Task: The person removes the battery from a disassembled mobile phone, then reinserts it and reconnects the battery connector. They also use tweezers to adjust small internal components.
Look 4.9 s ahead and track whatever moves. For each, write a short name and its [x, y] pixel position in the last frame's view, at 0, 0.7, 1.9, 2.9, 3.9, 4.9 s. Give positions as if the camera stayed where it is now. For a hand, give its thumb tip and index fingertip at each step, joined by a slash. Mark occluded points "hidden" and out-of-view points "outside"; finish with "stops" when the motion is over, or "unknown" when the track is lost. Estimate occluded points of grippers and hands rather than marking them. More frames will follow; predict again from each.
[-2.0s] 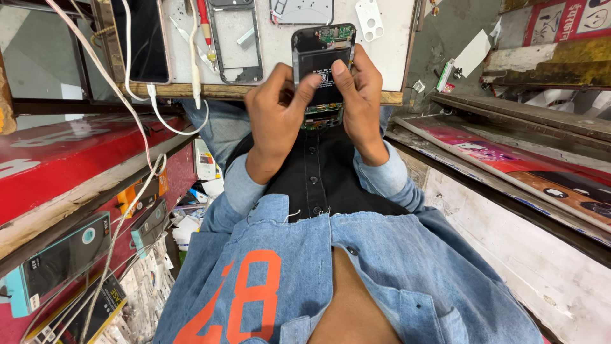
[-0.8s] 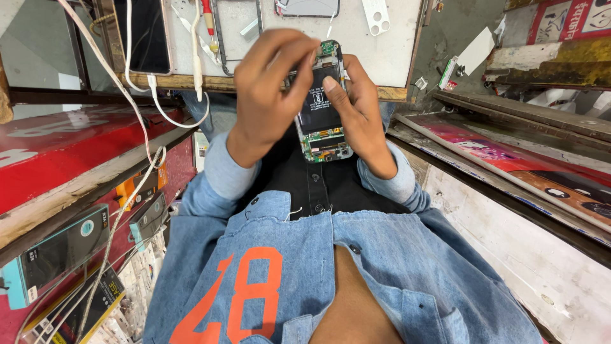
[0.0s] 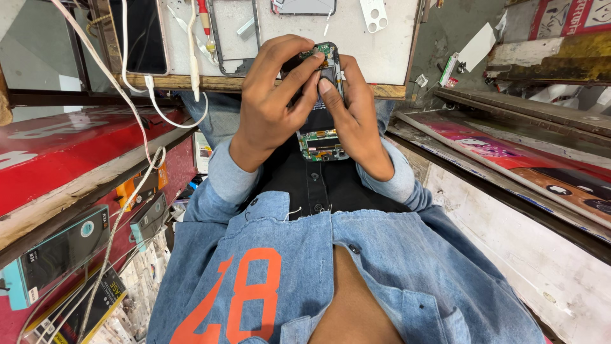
left hand: [316, 74]/[318, 53] [319, 74]/[320, 56] [322, 83]/[322, 61] [322, 84]/[324, 63] [321, 91]/[325, 71] [315, 91]/[298, 47]
right hand: [322, 79]/[319, 64] [322, 79]/[322, 60] [323, 81]/[325, 63] [324, 83]/[326, 60] [332, 81]/[326, 67] [335, 79]/[328, 78]

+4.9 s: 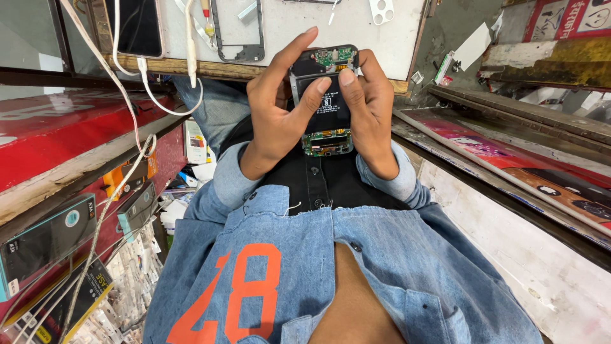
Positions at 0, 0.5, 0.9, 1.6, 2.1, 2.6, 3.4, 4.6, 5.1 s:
opened smartphone with black battery: [326, 100] [327, 102] [325, 98] [328, 107] [332, 83] [332, 82] [331, 83] [326, 96] [327, 98]
metal tweezers: [196, 24] [196, 24] [196, 24] [196, 24] hidden hidden hidden [284, 70] [288, 72]
left hand: [326, 83]/[311, 35] [328, 83]/[317, 40] [333, 77]/[329, 54] [338, 93]/[342, 70] [244, 49]/[241, 34] [175, 22]/[166, 17] [186, 3]/[178, 4] [304, 68]/[306, 56] [310, 68]/[311, 60]
right hand: [347, 72]/[338, 69] [349, 74]/[336, 67] [355, 66]/[335, 67] [358, 75]/[340, 66] [365, 54]/[348, 51] [344, 69]/[346, 47] [341, 73]/[344, 45] [350, 65]/[335, 59] [350, 67]/[335, 63]

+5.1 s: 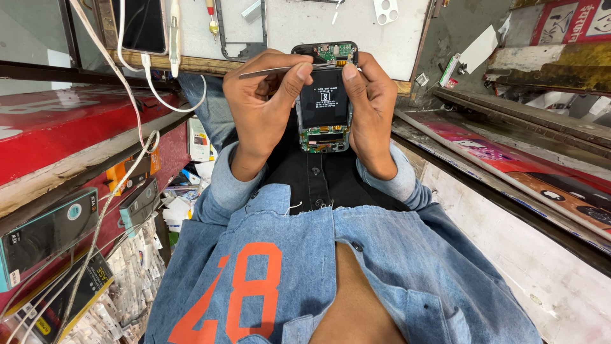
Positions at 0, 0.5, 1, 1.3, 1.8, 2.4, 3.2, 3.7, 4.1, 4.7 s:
opened smartphone with black battery: [325, 97] [326, 98] [327, 98] [327, 98] [328, 98] [327, 99] [316, 103] [315, 105] [315, 108] [347, 65]
metal tweezers: [284, 70] [287, 71] [284, 71] [281, 75] [282, 76] [280, 74] [279, 66] [277, 69] [279, 67] [229, 38]
left hand: [307, 66]/[309, 58] [311, 70]/[311, 62] [304, 69]/[308, 61] [303, 74]/[307, 68] [303, 73]/[306, 69] [299, 72]/[302, 68] [317, 67]/[314, 44] [320, 70]/[318, 51] [317, 67]/[321, 40] [292, 70]/[307, 65]
right hand: [349, 67]/[333, 62] [350, 67]/[335, 64] [345, 69]/[336, 61] [346, 68]/[333, 65] [347, 69]/[331, 67] [346, 66]/[328, 67] [326, 79]/[315, 68] [324, 81]/[316, 73] [327, 69]/[311, 71] [392, 34]/[386, 39]

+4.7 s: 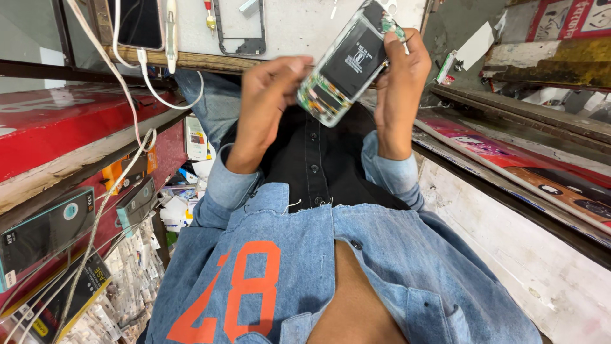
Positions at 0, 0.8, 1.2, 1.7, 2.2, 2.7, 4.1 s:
opened smartphone with black battery: [349, 63] [356, 49] [340, 47] [337, 45] [342, 64] [344, 75] [342, 76]
metal tweezers: [232, 31] [184, 3] [189, 17] [187, 18] [196, 9] stops
left hand: [294, 68]/[309, 64] [145, 13]/outside [175, 32]/[203, 72] [224, 29]/[208, 51] [239, 45]/[236, 41] [325, 82]/[322, 57] [320, 76]/[317, 61]
right hand: [394, 32]/[388, 38] [341, 102]/[355, 25] [320, 107]/[345, 27] [317, 105]/[343, 27] [327, 101]/[337, 42] [323, 107]/[351, 48] [328, 100]/[357, 37]

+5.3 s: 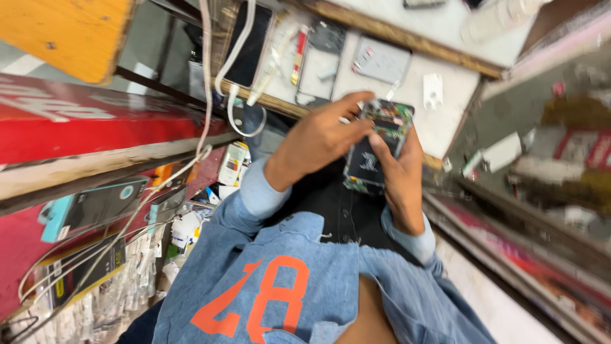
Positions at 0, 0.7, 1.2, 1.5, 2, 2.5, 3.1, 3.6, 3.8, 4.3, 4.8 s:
opened smartphone with black battery: [376, 148] [388, 145] [352, 106] [352, 102] [351, 96] stops
left hand: [362, 136]/[366, 124] [380, 138]/[389, 127] [338, 104]/[340, 89] [339, 100]/[340, 87] [337, 84]/[334, 73] [336, 83]/[334, 75] [336, 99]/[342, 84] [339, 96]/[336, 84] [337, 96]/[338, 83] [338, 97]/[339, 84] [333, 82]/[336, 74]
right hand: [373, 138]/[385, 114] [391, 130]/[394, 114] [353, 87]/[347, 75] [354, 83]/[348, 69] [353, 77]/[352, 60] [347, 80]/[350, 59] [352, 82]/[350, 65] [353, 80]/[356, 59] [350, 84]/[356, 58] [358, 76]/[356, 60] [355, 75]/[360, 59]

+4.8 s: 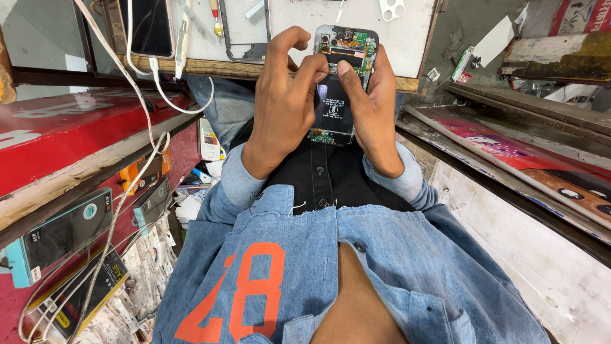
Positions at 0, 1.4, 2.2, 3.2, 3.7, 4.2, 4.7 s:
left hand: [319, 72]/[321, 63] [321, 86]/[324, 67] [322, 92]/[325, 70] [315, 80]/[313, 69] [319, 83]/[313, 74] stops
right hand: [342, 63]/[346, 45] [336, 72]/[350, 46] [336, 74]/[352, 46] [327, 77]/[348, 51] [327, 78]/[347, 52] [332, 78]/[349, 47] [332, 76]/[349, 48]

